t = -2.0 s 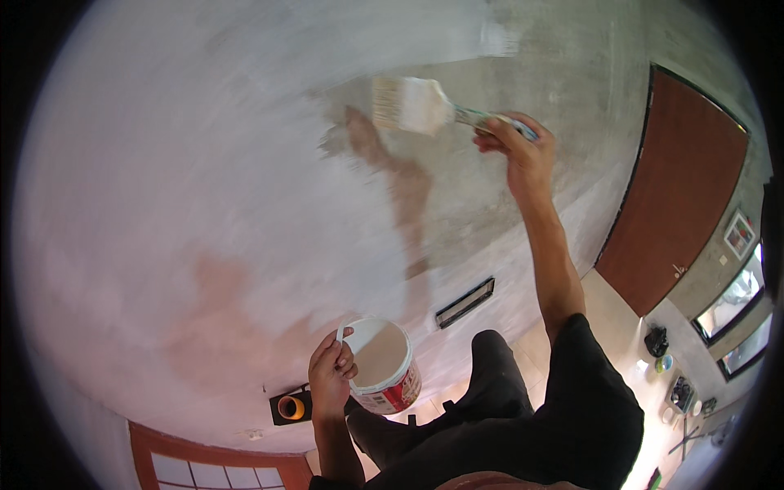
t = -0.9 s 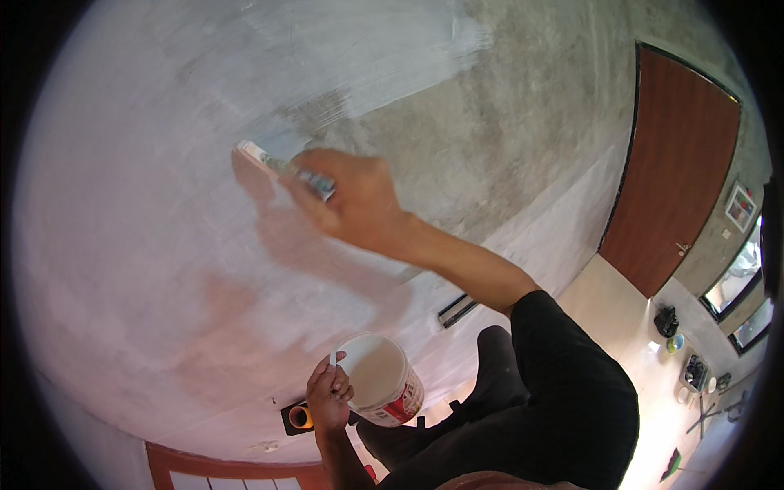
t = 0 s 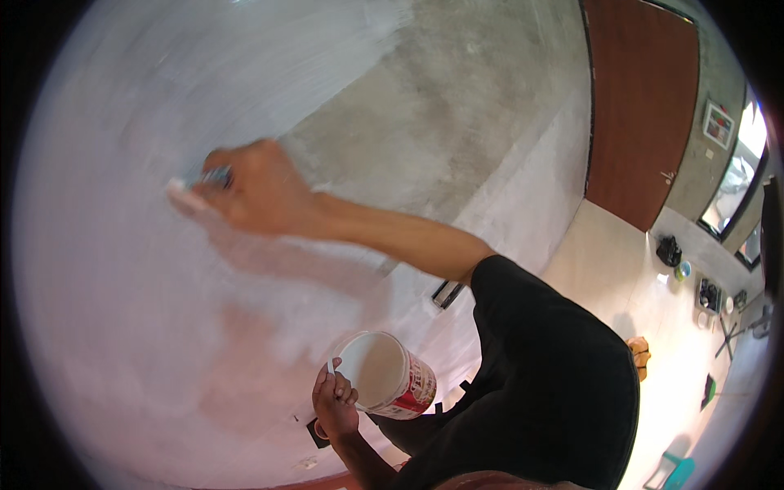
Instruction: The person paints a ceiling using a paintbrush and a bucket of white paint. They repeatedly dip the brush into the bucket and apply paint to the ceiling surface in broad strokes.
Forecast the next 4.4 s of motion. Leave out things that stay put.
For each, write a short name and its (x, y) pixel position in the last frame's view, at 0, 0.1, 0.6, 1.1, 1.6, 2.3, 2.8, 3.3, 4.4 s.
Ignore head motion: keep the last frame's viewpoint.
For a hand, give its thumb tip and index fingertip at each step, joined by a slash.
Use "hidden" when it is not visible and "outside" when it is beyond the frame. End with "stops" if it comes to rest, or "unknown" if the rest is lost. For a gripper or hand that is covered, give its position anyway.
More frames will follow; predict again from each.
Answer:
wide paintbrush with paint-stained handle: (200, 187) (260, 120) (427, 31) (280, 147) (454, 41) (389, 343) (413, 335) (405, 339) (391, 327)
white paint bucket with red label: (387, 375) (388, 375) (389, 372) (388, 375) (380, 375) (371, 379) (390, 380) (388, 376) (390, 358)
left hand: (329, 375)/(336, 361) (328, 373)/(335, 360) (333, 370)/(343, 358) (329, 376)/(337, 363) (332, 377)/(342, 363) (346, 354)/(360, 339) (363, 344)/(373, 324) (361, 345)/(371, 327) (349, 350)/(362, 337)
right hand: (203, 192)/(220, 179) (274, 114)/(277, 109) (429, 28)/(439, 24) (293, 148)/(298, 142) (475, 36)/(475, 37) (393, 340)/(389, 331) (410, 342)/(409, 336) (409, 346)/(404, 335) (404, 333)/(397, 323)

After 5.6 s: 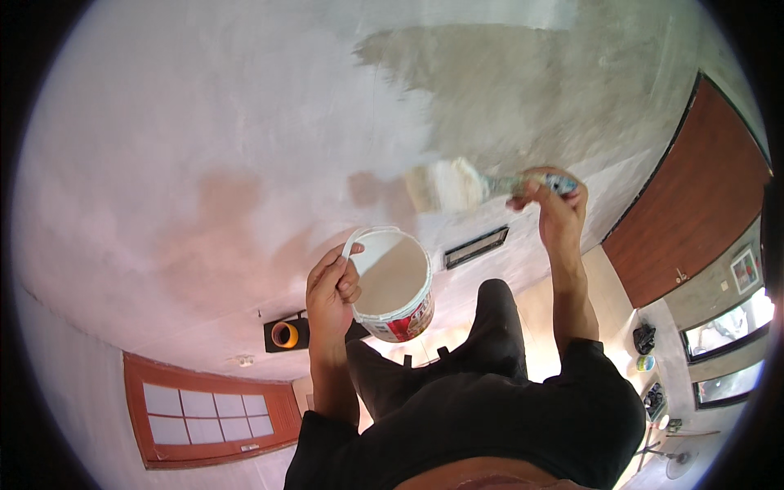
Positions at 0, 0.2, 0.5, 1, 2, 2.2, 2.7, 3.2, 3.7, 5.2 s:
wide paintbrush with paint-stained handle: (489, 186) (501, 83) (565, 51) (442, 54) (349, 82) (401, 51) (584, 48) (336, 88) (600, 41) (414, 254)
left hand: (340, 258)/(357, 246) (337, 258)/(355, 247) (332, 261)/(347, 250) (332, 267)/(345, 256) (333, 267)/(346, 257) (326, 268)/(339, 259) (336, 262)/(347, 253) (341, 268)/(358, 258) (361, 260)/(380, 248) (371, 252)/(392, 242)
right hand: (528, 184)/(520, 180) (541, 92)/(533, 89) (588, 60)/(582, 62) (436, 73)/(449, 58) (347, 110)/(355, 90) (416, 59)/(416, 57) (587, 50)/(591, 55) (353, 95)/(356, 87) (616, 48)/(614, 54) (423, 265)/(421, 251)

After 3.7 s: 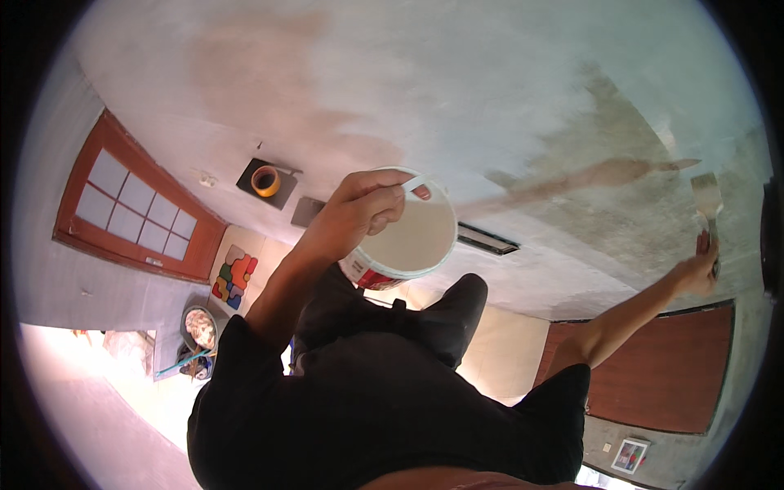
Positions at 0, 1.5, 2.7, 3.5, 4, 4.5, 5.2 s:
wide paintbrush with paint-stained handle: (712, 220) (443, 224) (441, 223) (457, 222) (647, 182) (705, 236) (636, 131)
white paint bucket with red label: (401, 230) (412, 232) (414, 241) (423, 240) (404, 234) (405, 236) (399, 235)
left hand: (397, 193)/(422, 196) (413, 195)/(438, 201) (401, 192)/(425, 196) (398, 186)/(421, 191) (373, 171)/(394, 170) (367, 172)/(387, 169) (358, 173)/(377, 172)
right hand: (717, 239)/(710, 239) (443, 241)/(451, 226) (444, 235)/(452, 224) (467, 238)/(473, 228) (660, 219)/(656, 212) (705, 243)/(704, 245) (646, 152)/(644, 149)

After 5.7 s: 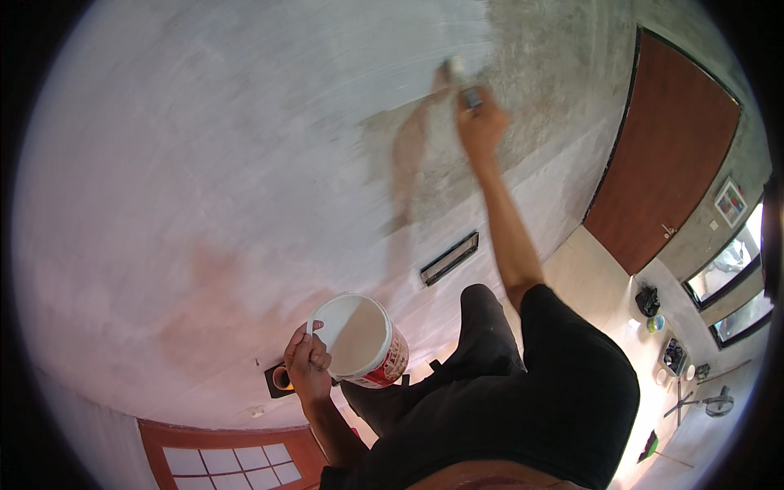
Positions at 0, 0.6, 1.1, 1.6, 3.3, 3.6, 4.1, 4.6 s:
wide paintbrush with paint-stained handle: (463, 85) (467, 87) (433, 79) (414, 86) (381, 303) (381, 311) (379, 318) (386, 293)
white paint bucket with red label: (360, 341) (360, 341) (362, 343) (353, 344) (383, 321) (380, 323) (373, 320) (365, 324)
left hand: (305, 336)/(316, 325) (301, 336)/(310, 326) (304, 337)/(313, 324) (320, 333)/(331, 320) (341, 317)/(355, 307) (342, 312)/(354, 301) (331, 324)/(342, 310) (344, 314)/(359, 302)
right hand: (462, 95)/(469, 92) (487, 86)/(483, 89) (428, 93)/(439, 87) (443, 86)/(438, 82) (391, 308)/(391, 297) (388, 307)/(387, 299) (387, 318)/(387, 306) (394, 300)/(388, 286)

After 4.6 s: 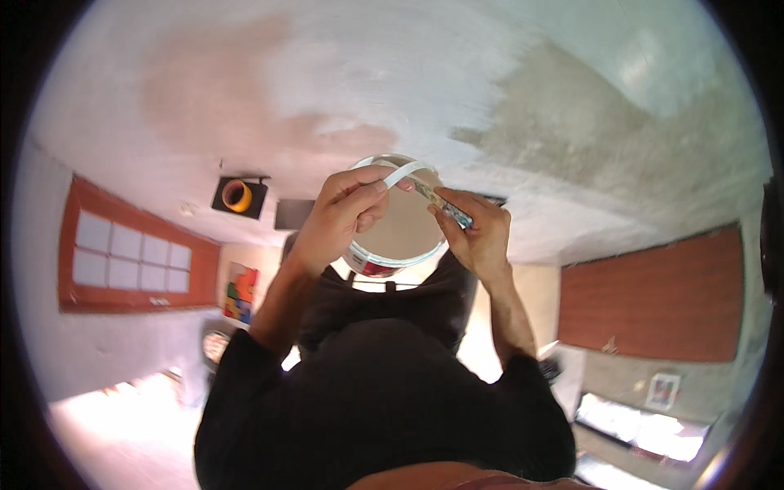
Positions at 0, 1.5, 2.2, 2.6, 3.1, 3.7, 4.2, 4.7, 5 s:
wide paintbrush with paint-stained handle: (434, 197) (410, 222) (578, 183) (664, 170) (560, 85) (676, 165) (574, 64) (666, 158) (657, 148)
white paint bucket with red label: (394, 217) (410, 218) (404, 214) (389, 214) (385, 220) (399, 219) (394, 219) (401, 221) (404, 219)
left hand: (382, 186)/(407, 186) (365, 179)/(388, 179) (347, 167)/(367, 161) (331, 168)/(350, 161) (330, 174)/(346, 169) (337, 169)/(357, 164) (337, 171)/(354, 165) (340, 174)/(358, 170) (344, 176)/(360, 168)
right hand: (436, 212)/(441, 193) (420, 223)/(421, 214) (599, 211)/(592, 200) (669, 186)/(665, 183) (550, 101)/(569, 98) (680, 176)/(675, 175) (567, 82)/(587, 76) (670, 170)/(666, 169) (652, 154)/(654, 157)

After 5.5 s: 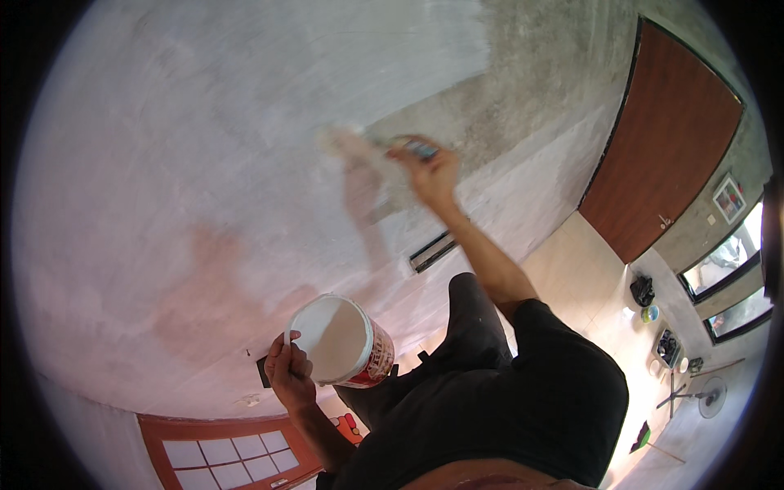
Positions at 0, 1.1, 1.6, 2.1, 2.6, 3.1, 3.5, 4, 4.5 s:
wide paintbrush with paint-stained handle: (379, 147) (352, 310) (359, 306) (365, 304) (366, 323) (350, 304) (355, 312) (357, 306) (360, 292)
white paint bucket with red label: (343, 342) (334, 328) (342, 331) (340, 338) (347, 326) (355, 318) stops
left hand: (284, 347)/(293, 335) (304, 324)/(318, 309) (315, 313)/(331, 298) (323, 317)/(337, 305) (315, 315)/(328, 301) (301, 319)/(313, 304) stops
right hand: (397, 151)/(397, 143) (362, 311)/(356, 299) (366, 310)/(366, 301) (374, 311)/(364, 299) (371, 316)/(370, 308) (363, 312)/(359, 301) (363, 311)/(363, 300) (364, 305)/(367, 295) (377, 292)/(374, 279)

